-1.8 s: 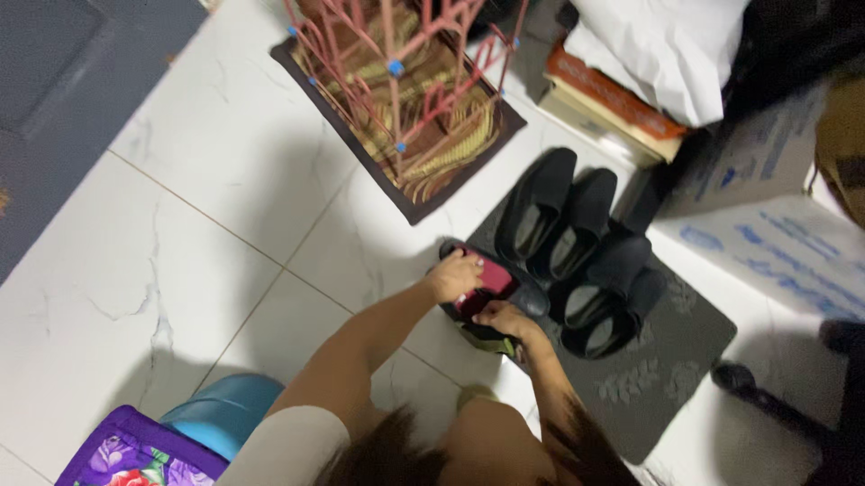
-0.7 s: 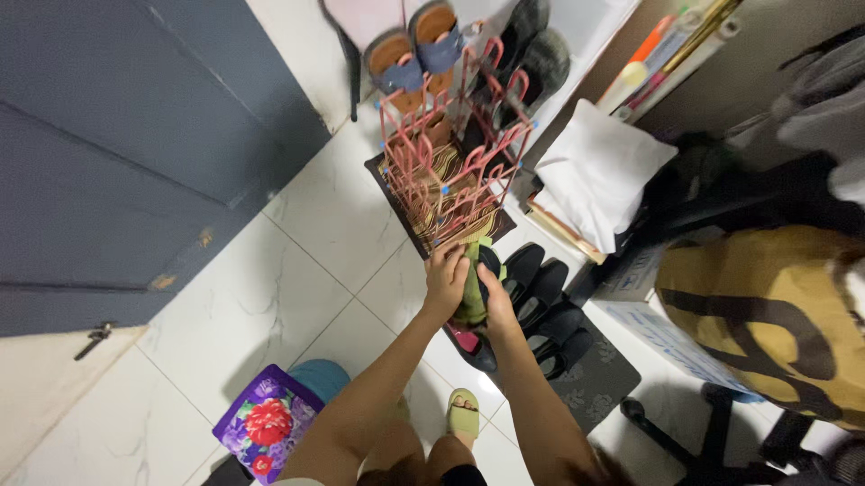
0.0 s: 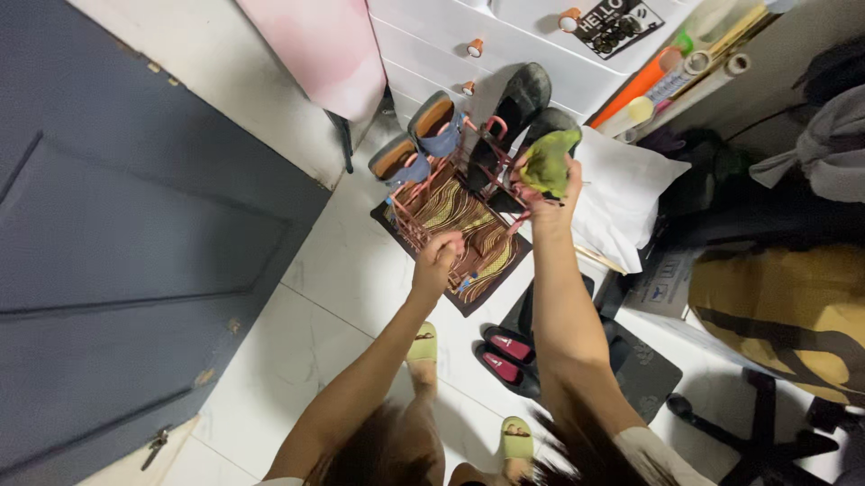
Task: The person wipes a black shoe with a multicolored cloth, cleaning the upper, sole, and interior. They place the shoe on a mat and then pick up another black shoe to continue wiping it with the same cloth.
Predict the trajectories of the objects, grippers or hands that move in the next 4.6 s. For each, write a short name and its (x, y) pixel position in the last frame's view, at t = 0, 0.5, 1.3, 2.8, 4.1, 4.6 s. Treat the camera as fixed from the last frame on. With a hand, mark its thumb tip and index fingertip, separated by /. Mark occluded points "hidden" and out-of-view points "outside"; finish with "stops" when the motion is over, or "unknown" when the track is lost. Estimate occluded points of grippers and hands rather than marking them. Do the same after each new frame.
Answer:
multicolored cloth: (547, 165) (543, 149) (526, 191) (410, 121) (403, 144) (399, 164)
black strap shoe: (541, 138) (541, 138) (463, 129) (356, 158) (348, 162) (340, 182)
black striped spray bottle: hidden hidden hidden outside (514, 239) (507, 261)
left hand: (452, 246)/(458, 236) (458, 240)/(463, 229) (414, 170)/(448, 145) (400, 147)/(406, 134) (382, 155)/(377, 119) (383, 175)/(364, 134)
right hand: (569, 155)/(542, 146) (559, 132)/(536, 127) (534, 164)/(491, 167) (432, 90)/(437, 81) (491, 206)/(478, 171) (474, 215)/(460, 194)

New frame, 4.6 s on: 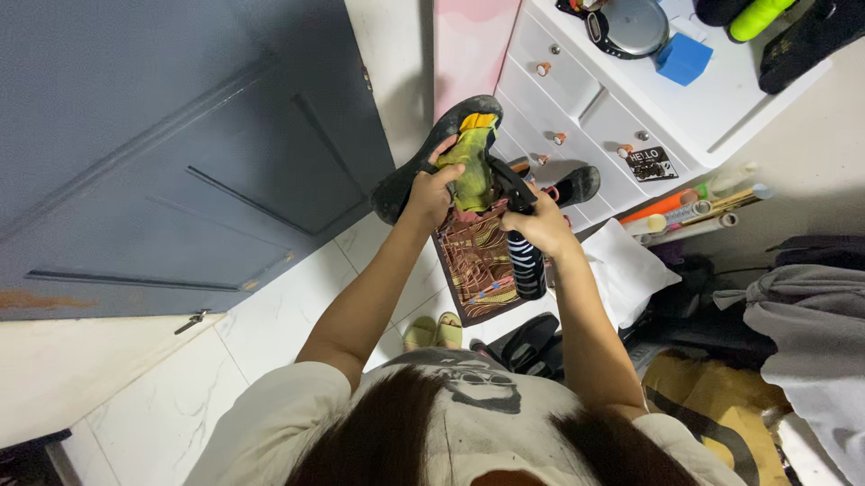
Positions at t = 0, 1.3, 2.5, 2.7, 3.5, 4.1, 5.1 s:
multicolored cloth: (472, 166) (488, 161) (495, 173) (519, 173) (477, 107) (460, 104) (485, 109)
black strap shoe: (427, 159) (443, 151) (442, 148) (425, 152) (395, 166) (400, 172) (402, 173)
black striped spray bottle: (522, 240) (698, 93) (738, 85) stops
left hand: (459, 167)/(459, 137) (468, 157)/(468, 139) (463, 175)/(474, 153) (425, 155)/(455, 138) (420, 154)/(441, 147) (429, 158)/(438, 141) (396, 146)/(445, 129)
right hand: (505, 221)/(502, 204) (695, 82)/(726, 64) (498, 188)/(495, 168) (528, 173)/(543, 141) (457, 173)/(435, 140) (467, 163)/(446, 131) (474, 162)/(459, 123)

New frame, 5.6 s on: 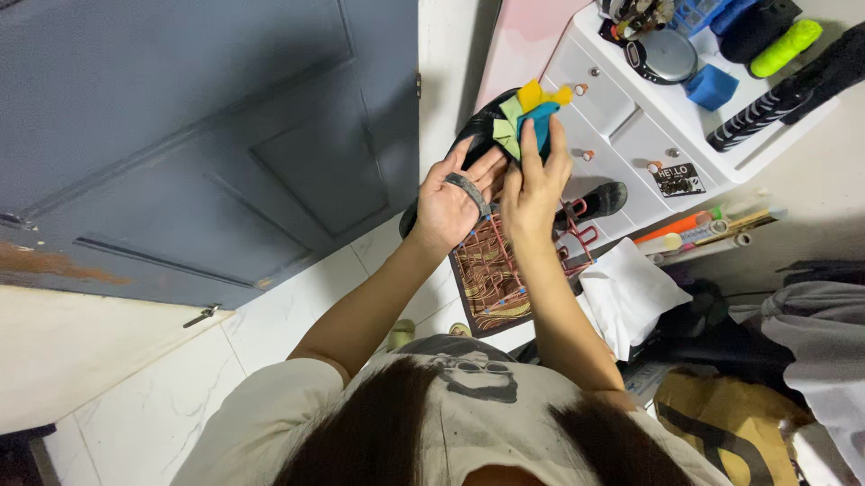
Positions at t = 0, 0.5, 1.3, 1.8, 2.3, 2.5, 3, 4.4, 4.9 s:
multicolored cloth: (530, 119) (543, 122) (485, 176) (478, 160) (488, 184) (469, 151) (533, 128) (546, 132) (531, 139)
black strap shoe: (468, 155) (469, 137) (469, 137) (470, 135) (457, 133) (468, 127) (461, 136) (465, 159) (448, 157)
left hand: (446, 156)/(473, 133) (422, 140)/(462, 119) (405, 140)/(468, 121) (405, 134)/(476, 129) (387, 140)/(450, 117) (400, 132)/(471, 127) (394, 139)/(452, 118) (443, 164)/(461, 142) (463, 182)/(468, 136)
right hand: (522, 169)/(528, 127) (534, 165)/(543, 129) (478, 222)/(467, 187) (476, 208)/(466, 171) (494, 221)/(484, 188) (462, 204)/(451, 164) (526, 178)/(526, 135) (536, 173)/(537, 147) (517, 180)/(511, 145)

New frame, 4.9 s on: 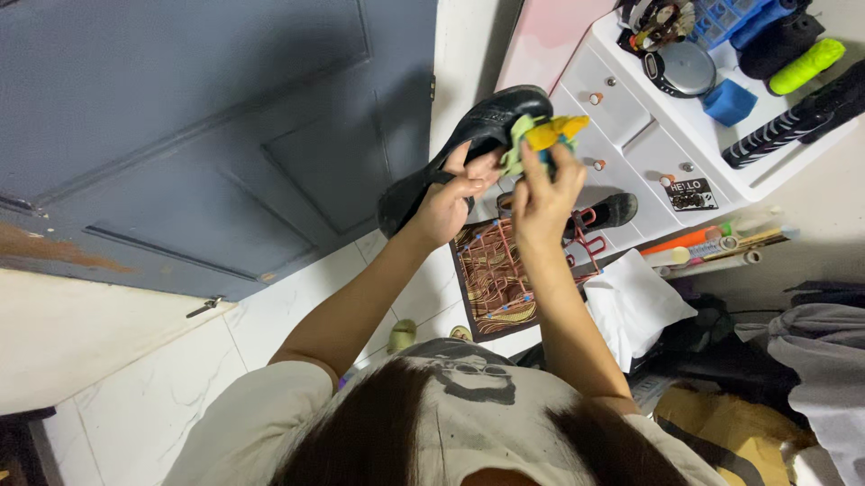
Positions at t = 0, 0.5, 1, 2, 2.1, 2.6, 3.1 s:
multicolored cloth: (545, 140) (540, 134) (577, 122) (541, 152) (539, 147) (543, 136) (515, 146)
black strap shoe: (459, 155) (454, 163) (463, 164) (457, 172) (458, 170) (444, 184) (446, 190)
left hand: (473, 182)/(481, 135) (471, 189)/(490, 141) (466, 185)/(476, 140) (491, 186)/(479, 151) (491, 189)/(479, 151) (492, 213)/(497, 170) (497, 211)/(497, 189)
right hand: (528, 182)/(525, 146) (521, 177)/(512, 143) (571, 173)/(566, 137) (529, 194)/(532, 159) (525, 193)/(529, 154) (535, 183)/(529, 145) (513, 184)/(499, 154)

